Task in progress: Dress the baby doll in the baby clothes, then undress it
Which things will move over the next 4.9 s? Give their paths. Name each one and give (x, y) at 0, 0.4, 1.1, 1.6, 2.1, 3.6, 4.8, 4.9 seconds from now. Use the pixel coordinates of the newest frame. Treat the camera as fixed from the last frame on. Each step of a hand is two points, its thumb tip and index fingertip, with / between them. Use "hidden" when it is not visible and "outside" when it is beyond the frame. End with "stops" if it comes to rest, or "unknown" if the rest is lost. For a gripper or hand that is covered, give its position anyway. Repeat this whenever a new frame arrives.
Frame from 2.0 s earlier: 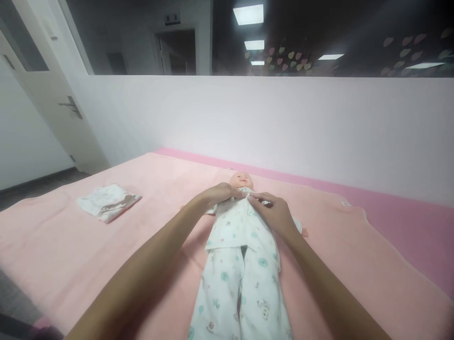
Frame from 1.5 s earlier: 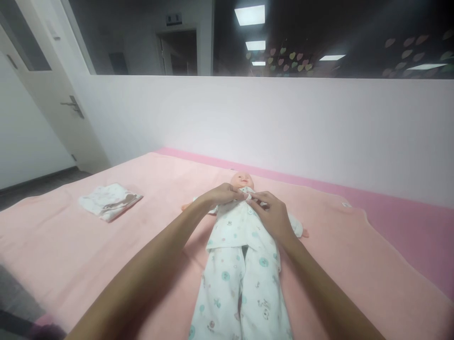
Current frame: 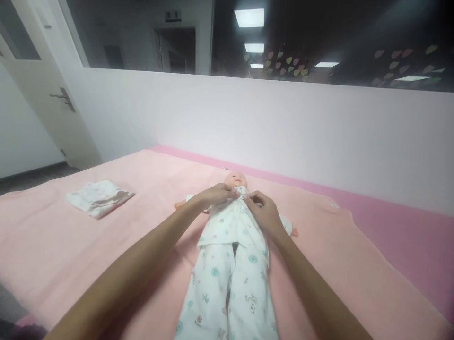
right hand: (244, 196)/(245, 201) (244, 197)/(244, 199) (242, 189)/(238, 185) (240, 189)/(241, 189) (237, 189)/(240, 190) (239, 192)/(240, 192) (239, 191)/(244, 188) (239, 192)/(243, 189)

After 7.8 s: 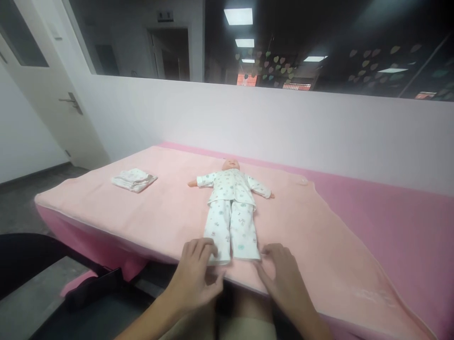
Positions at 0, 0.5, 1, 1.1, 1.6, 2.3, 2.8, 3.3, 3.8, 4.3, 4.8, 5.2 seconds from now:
left hand: (218, 268)/(218, 260) (233, 260)/(236, 261) (213, 236)/(215, 238) (205, 213)/(205, 215) (231, 187)/(231, 176) (232, 172)/(228, 178) (231, 173)/(230, 177) (231, 174)/(230, 176) (232, 173)/(230, 176) (235, 180)/(231, 185) stops
right hand: (260, 262)/(263, 256) (269, 269)/(270, 275) (276, 251)/(277, 252) (280, 231)/(281, 236) (237, 190)/(237, 179) (234, 173)/(236, 179) (233, 174)/(235, 178) (231, 176)/(236, 178) (234, 173)/(239, 176) (235, 184)/(238, 186) stops

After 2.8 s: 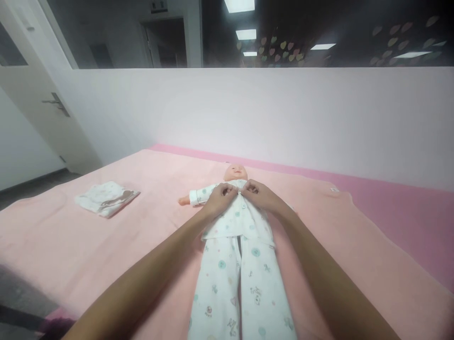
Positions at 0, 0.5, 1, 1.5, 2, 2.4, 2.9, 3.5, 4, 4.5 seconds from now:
left hand: (238, 189)/(237, 194) (237, 190)/(237, 192) (240, 189)/(237, 193) (244, 202)/(239, 208) (242, 206)/(238, 209) (241, 203)/(238, 208) (242, 207)/(238, 209) (241, 179)/(230, 185) (239, 180)/(234, 183) (241, 180)/(234, 184)
right hand: (240, 191)/(244, 194) (239, 193)/(245, 195) (243, 191)/(250, 193) (245, 210)/(250, 211) (246, 209)/(251, 211) (242, 209)/(245, 211) (246, 210)/(250, 208) (243, 180)/(243, 183) stops

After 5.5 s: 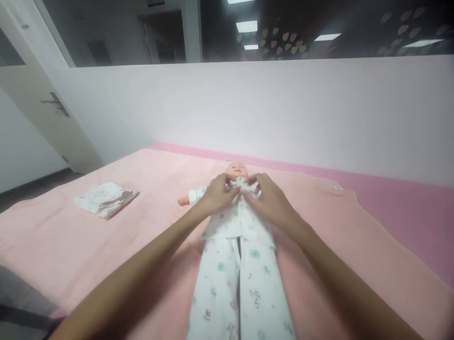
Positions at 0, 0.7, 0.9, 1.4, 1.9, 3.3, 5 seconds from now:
white patterned baby pants: (239, 283) (239, 283) (239, 283) (237, 298) outside outside hidden
left hand: (240, 190)/(235, 187) (175, 211)/(177, 217) (167, 219)/(163, 224) (235, 214)/(223, 202) (225, 257)/(209, 248) outside/(219, 334) unknown
right hand: (247, 192)/(248, 188) (315, 228)/(330, 245) (318, 242)/(323, 245) (247, 209)/(257, 207) (261, 266)/(275, 258) outside/(278, 326) unknown

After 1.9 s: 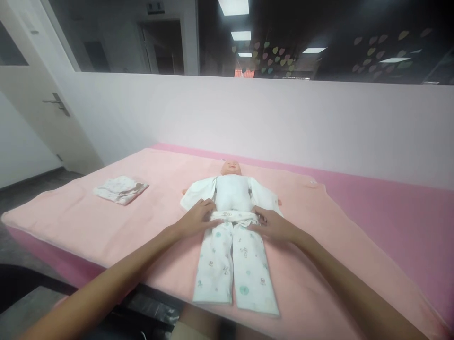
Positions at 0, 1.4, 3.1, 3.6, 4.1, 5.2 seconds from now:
white patterned baby pants: (233, 256) (240, 285) (291, 188) hidden hidden hidden
left hand: (223, 222)/(211, 219) (227, 292)/(220, 267) (255, 79)/(241, 60) (258, 122)/(242, 115) (268, 145)/(257, 137) unknown
right hand: (248, 227)/(259, 224) (255, 292)/(258, 261) (404, 36)/(392, 88) (384, 123)/(353, 88) (421, 242)/(324, 227) unknown

